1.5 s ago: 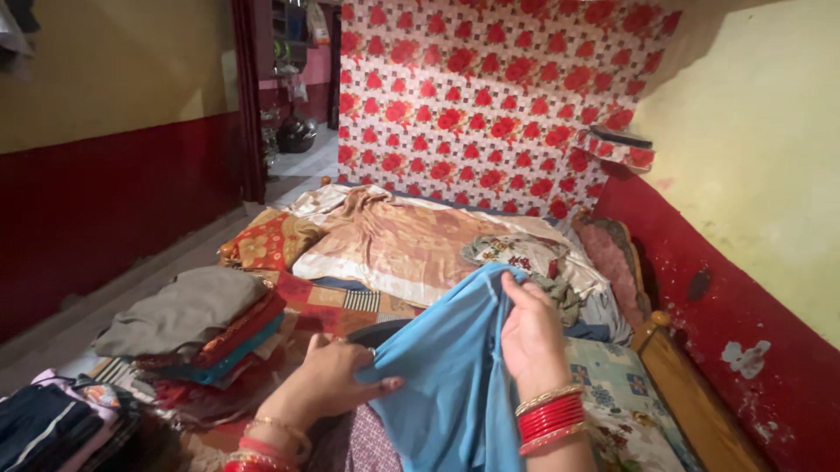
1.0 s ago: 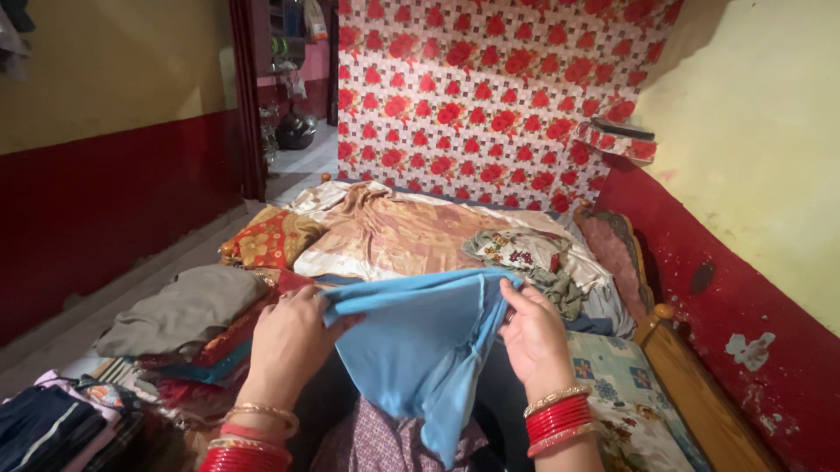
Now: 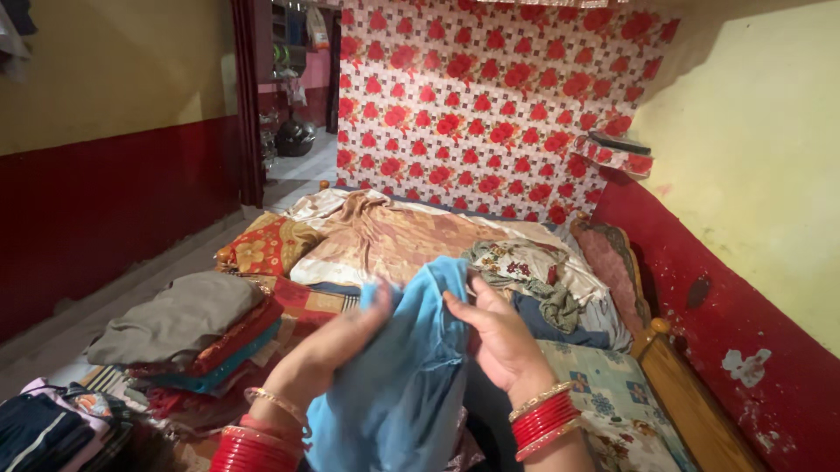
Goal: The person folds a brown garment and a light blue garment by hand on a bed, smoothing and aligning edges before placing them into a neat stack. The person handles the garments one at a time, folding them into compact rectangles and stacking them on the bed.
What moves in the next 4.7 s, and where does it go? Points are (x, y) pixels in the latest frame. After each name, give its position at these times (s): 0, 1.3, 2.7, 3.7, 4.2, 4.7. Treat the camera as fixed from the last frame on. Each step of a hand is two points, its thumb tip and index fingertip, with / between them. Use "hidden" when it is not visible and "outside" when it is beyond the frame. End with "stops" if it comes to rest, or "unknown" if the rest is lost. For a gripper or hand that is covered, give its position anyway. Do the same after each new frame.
light blue shorts: (400, 374) (429, 294) (443, 345) (417, 358) (470, 349) (460, 346)
left hand: (384, 291)/(389, 304) (381, 304)/(412, 311) (394, 325)/(379, 317) (340, 333)/(358, 298) (372, 340)/(373, 329) (384, 313)/(408, 328)
right hand: (451, 297)/(444, 270) (408, 301)/(411, 296) (472, 257)/(456, 259) (491, 273)/(473, 256) (489, 265)/(468, 243) (493, 253)/(473, 233)

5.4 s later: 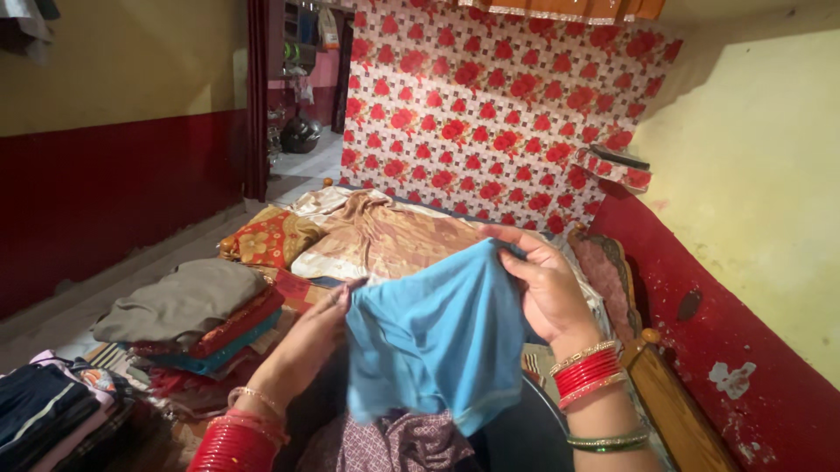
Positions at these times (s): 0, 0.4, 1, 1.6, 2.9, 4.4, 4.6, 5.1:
light blue shorts: (437, 338) (456, 356) (398, 345) (368, 333) (200, 261) (145, 266) (145, 283) (128, 361)
left hand: (348, 297)/(369, 291) (387, 327)/(394, 298) (348, 304)/(362, 280) (320, 332)/(314, 296) (128, 259)/(147, 248) (108, 301)/(116, 296) (116, 316)/(122, 306) (60, 403)/(76, 410)
right hand: (501, 254)/(485, 233) (508, 266)/(493, 243) (479, 315)/(466, 279) (447, 306)/(449, 298) (264, 202)/(260, 193) (133, 209)/(125, 207) (108, 229)/(99, 229) (128, 297)/(127, 299)

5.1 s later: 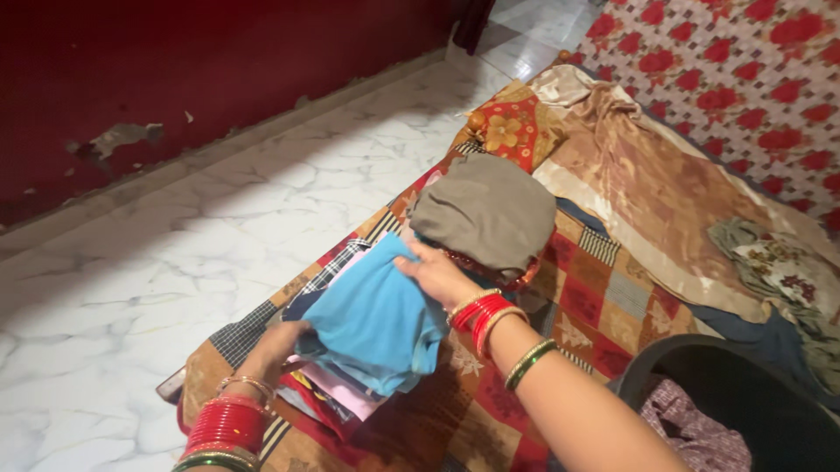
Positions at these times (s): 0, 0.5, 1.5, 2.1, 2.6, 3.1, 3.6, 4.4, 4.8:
light blue shorts: (374, 315) (362, 309) (341, 302) (347, 301) (350, 304) (350, 302) (349, 309) (354, 317) (352, 318)
left hand: (309, 323)/(318, 330) (319, 315)/(279, 339) (359, 357)/(297, 300) (365, 368)/(300, 299) (366, 373)/(303, 298) (364, 376)/(302, 299) (361, 378)/(302, 298) (373, 355)/(300, 299) (372, 353)/(302, 294)
right hand: (395, 261)/(387, 253) (376, 338)/(381, 304) (387, 316)/(354, 284) (398, 270)/(403, 260) (386, 295)/(411, 304) (399, 316)/(412, 324) (419, 311)/(425, 305) (394, 265)/(400, 256) (382, 267)/(387, 262)

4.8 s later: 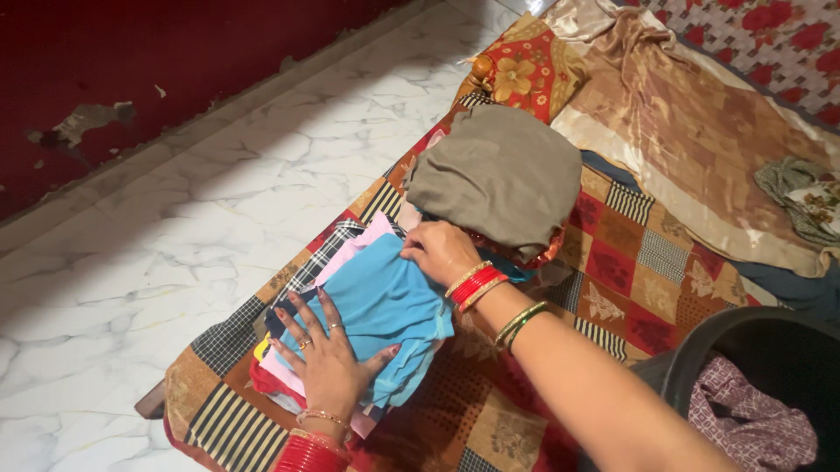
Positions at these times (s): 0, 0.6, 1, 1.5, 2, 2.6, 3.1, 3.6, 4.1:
light blue shorts: (374, 312) (377, 318) (379, 321) (385, 298) stops
pink patterned garment: (745, 422) (745, 422) (745, 422) (745, 422) (745, 422) (705, 454) (650, 433) (715, 471) (782, 449)
left hand: (399, 352)/(317, 290) (389, 358)/(314, 296) (392, 358)/(311, 297) (396, 364)/(314, 297) (529, 324)/(483, 272) (726, 437)/(690, 376) outside/(662, 437) outside (829, 405)/(807, 399)
right hand: (404, 255)/(410, 248) (370, 338)/(344, 299) (358, 322)/(342, 273) (423, 293)/(429, 247) (544, 335)/(561, 269) (786, 444)/(803, 406) outside (806, 429)/(784, 420) outside

